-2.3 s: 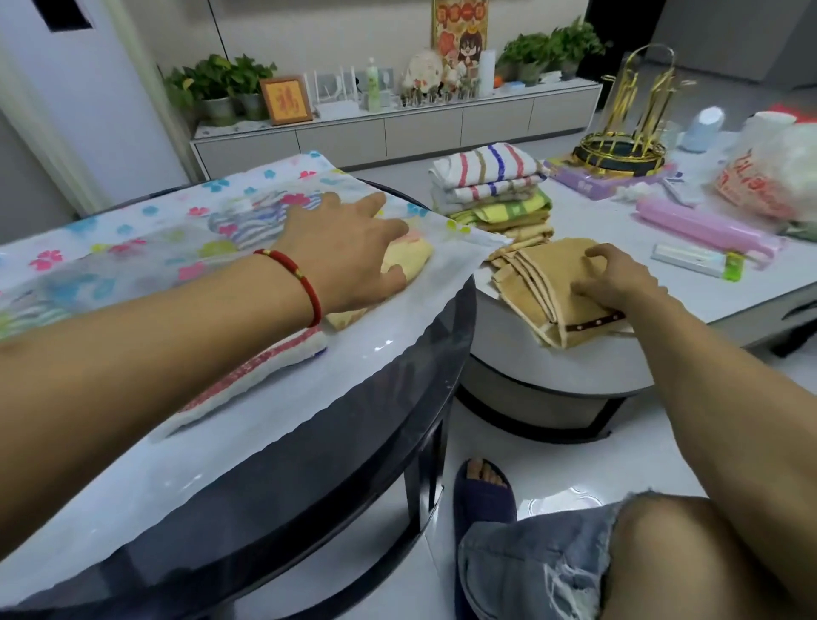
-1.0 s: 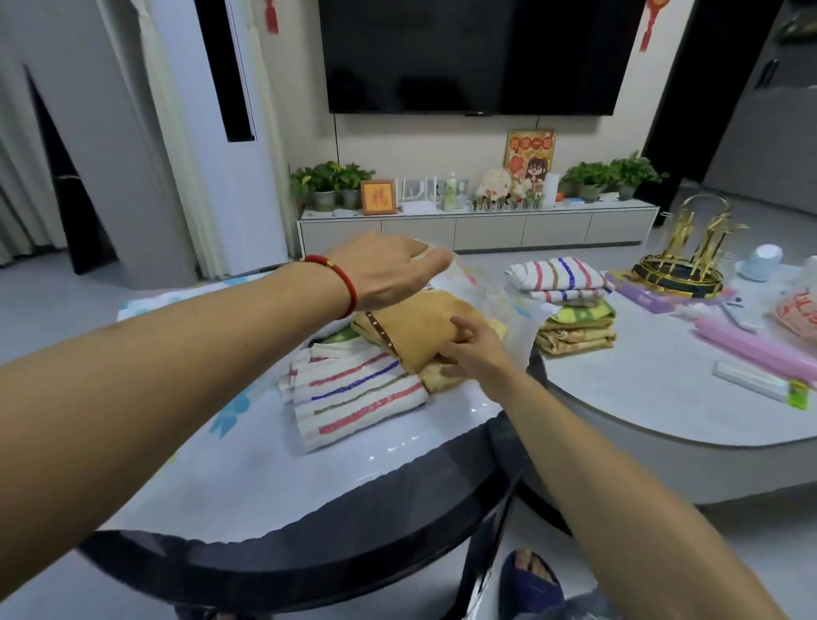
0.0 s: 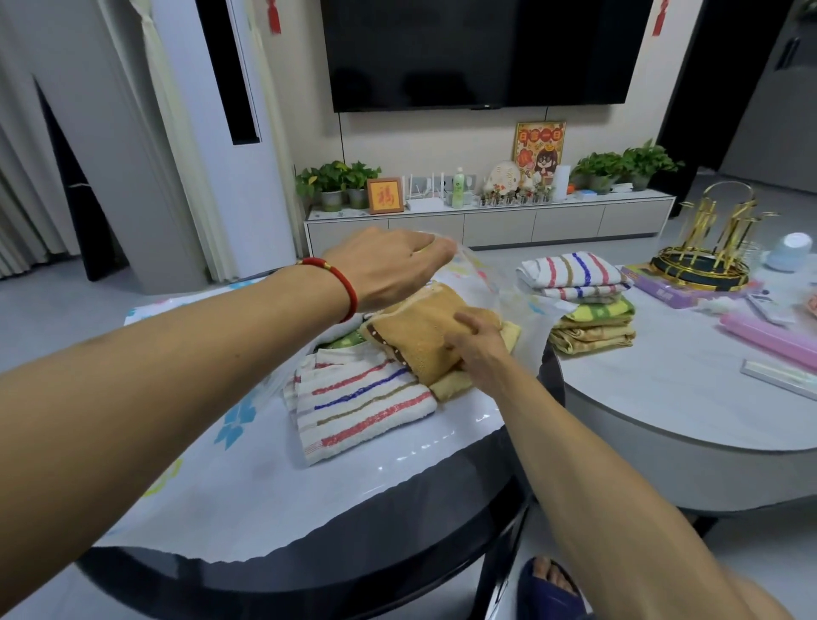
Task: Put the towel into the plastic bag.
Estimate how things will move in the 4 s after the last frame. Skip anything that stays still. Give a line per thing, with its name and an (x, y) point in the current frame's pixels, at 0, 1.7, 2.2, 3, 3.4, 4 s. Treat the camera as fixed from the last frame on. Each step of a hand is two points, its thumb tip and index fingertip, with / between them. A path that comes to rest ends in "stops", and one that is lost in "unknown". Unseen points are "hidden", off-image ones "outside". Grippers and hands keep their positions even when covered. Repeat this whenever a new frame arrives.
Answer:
floral clear plastic bag: (306, 409) (333, 364) (321, 372) (299, 385) (366, 359) (367, 358)
tan towel with brown trim: (419, 330) (456, 351) stops
white towel with red, blue and brown stripes: (571, 271) (647, 282) (368, 355) (373, 387) stops
white towel with pastel stripes: (577, 293) (577, 293) (577, 293) (577, 293) (564, 281) (576, 282)
left hand: (451, 233)/(441, 237) (442, 350)/(452, 293) unknown
right hand: (445, 340)/(453, 309) (676, 246)/(662, 230) (417, 307)/(423, 289) (559, 349)/(546, 350) (596, 290)/(599, 283) (606, 270)/(603, 260)

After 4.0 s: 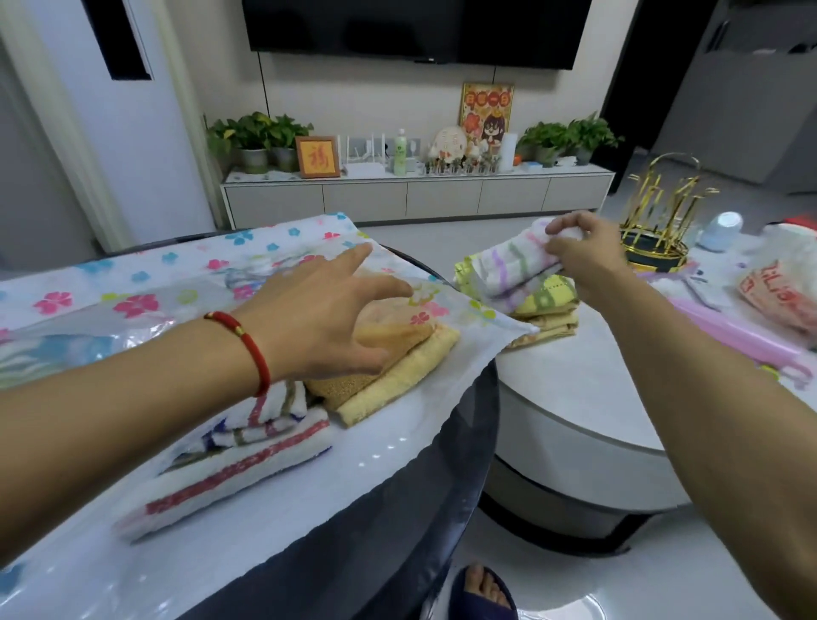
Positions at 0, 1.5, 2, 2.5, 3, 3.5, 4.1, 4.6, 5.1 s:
floral clear plastic bag: (217, 384) (60, 467) (165, 408) (243, 367) (147, 419) (29, 485) outside (49, 466) (179, 393)
white towel with pastel stripes: (517, 265) (271, 322) hidden hidden hidden (281, 317) stops
green and yellow towel: (536, 294) (536, 294) (536, 294) (508, 277) (570, 325) outside outside (27, 553) (27, 553)
left hand: (391, 358)/(413, 287) (238, 252)/(238, 202) (427, 343)/(410, 302) (453, 333)/(445, 305) (339, 374)/(332, 336) (51, 490)/(63, 403) outside (135, 409)/(167, 325) (416, 360)/(421, 307)
right hand: (552, 250)/(548, 238) (345, 346)/(344, 333) (558, 306)/(548, 310) (540, 284)/(534, 281) (606, 284)/(579, 263) (417, 482)/(369, 437) outside/(8, 500) (274, 471)/(233, 463) (559, 330)/(544, 326)

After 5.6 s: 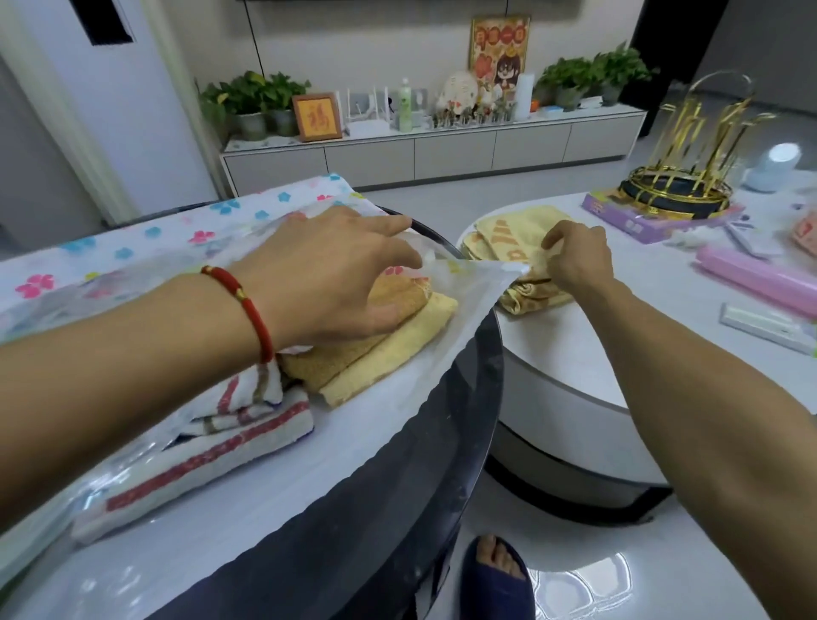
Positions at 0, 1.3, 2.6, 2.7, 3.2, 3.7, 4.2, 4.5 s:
floral clear plastic bag: (204, 345) outside (190, 361) (168, 370) outside outside (7, 441) (142, 383)
yellow towel with orange lettering: (521, 245) outside hidden hidden outside stops
yellow towel with orange lettering: (530, 291) (530, 291) (519, 261) (535, 261) outside outside hidden hidden
left hand: (415, 299)/(421, 262) outside (402, 289)/(405, 259) (380, 292)/(390, 260) (77, 318)/(128, 236) outside (298, 336)/(309, 272) (403, 301)/(401, 257)
right hand: (564, 260)/(545, 243) (28, 468)/(68, 382) (555, 266)/(549, 255) (570, 254)/(560, 240) (604, 375)/(560, 358) (162, 370)/(193, 328) (477, 373)/(460, 385) (552, 321)/(543, 321)

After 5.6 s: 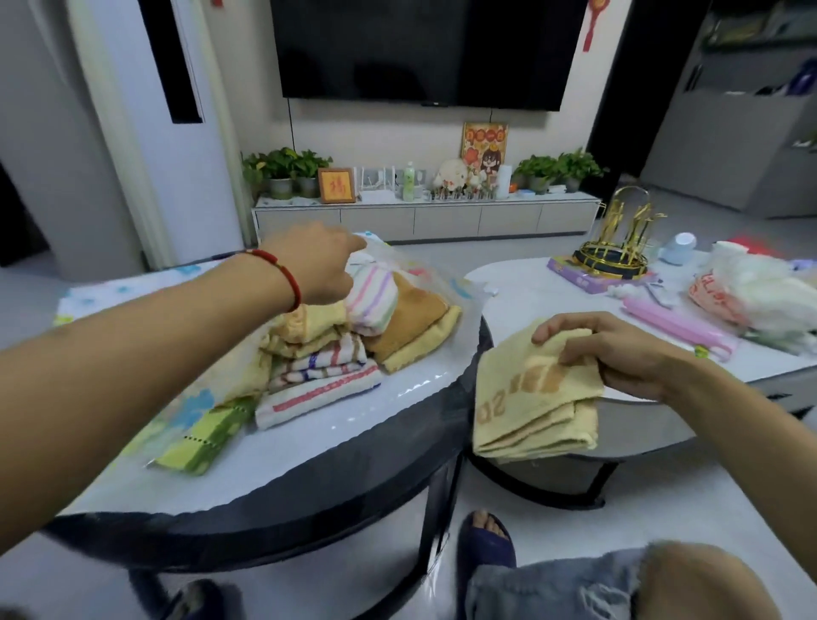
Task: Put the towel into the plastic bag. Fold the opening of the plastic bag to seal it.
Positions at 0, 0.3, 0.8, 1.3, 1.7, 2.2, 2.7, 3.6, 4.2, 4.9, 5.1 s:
floral clear plastic bag: (268, 364) (262, 355) (266, 353) (256, 342) (255, 326) (250, 330) (248, 352) (275, 349) (305, 346) (296, 348) (290, 348)
yellow towel with orange lettering: (536, 394) (359, 340) (345, 298) (322, 302) stops
left hand: (345, 268)/(364, 241) (359, 212)/(361, 212) (356, 237)/(368, 218) (341, 283)/(370, 249) (342, 317)/(359, 252) (331, 363)/(369, 327) (226, 445)/(281, 420) (445, 403)/(452, 386) (509, 388)/(503, 382) (491, 381)/(484, 378) (491, 380)/(483, 381)
right hand: (560, 364)/(539, 346) (403, 309)/(379, 284) (300, 367)/(324, 303) (209, 425)/(225, 358) (290, 375)/(296, 343) (358, 396)/(358, 368) (350, 375)/(345, 345) (503, 357)/(505, 365) (508, 377)/(514, 387) (500, 368)/(495, 382) (501, 369)/(497, 382)

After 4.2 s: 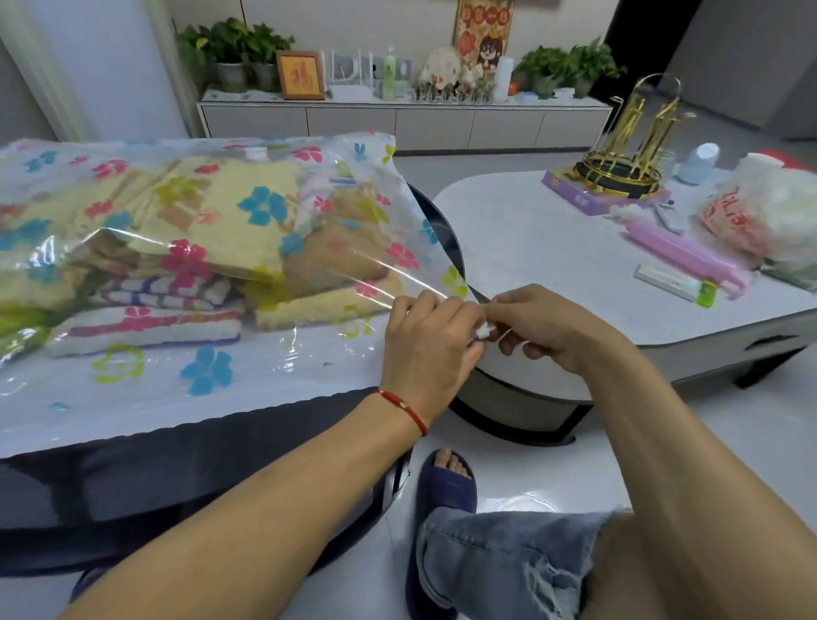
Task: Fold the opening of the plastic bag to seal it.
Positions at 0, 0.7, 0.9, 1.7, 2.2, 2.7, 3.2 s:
floral clear plastic bag: (192, 275) (174, 277) (165, 277) (148, 281) (129, 271) (119, 281) (121, 280)
left hand: (475, 333)/(468, 326) (452, 324)/(443, 320) (451, 323)/(442, 324) (329, 364)/(332, 346) (239, 372)/(242, 352) (96, 412)/(91, 395) outside
right hand: (476, 318)/(482, 332) (467, 307)/(459, 324) (468, 308)/(462, 325) (447, 356)/(410, 331) (327, 374)/(285, 323) (195, 407)/(167, 352) (282, 401)/(232, 377)

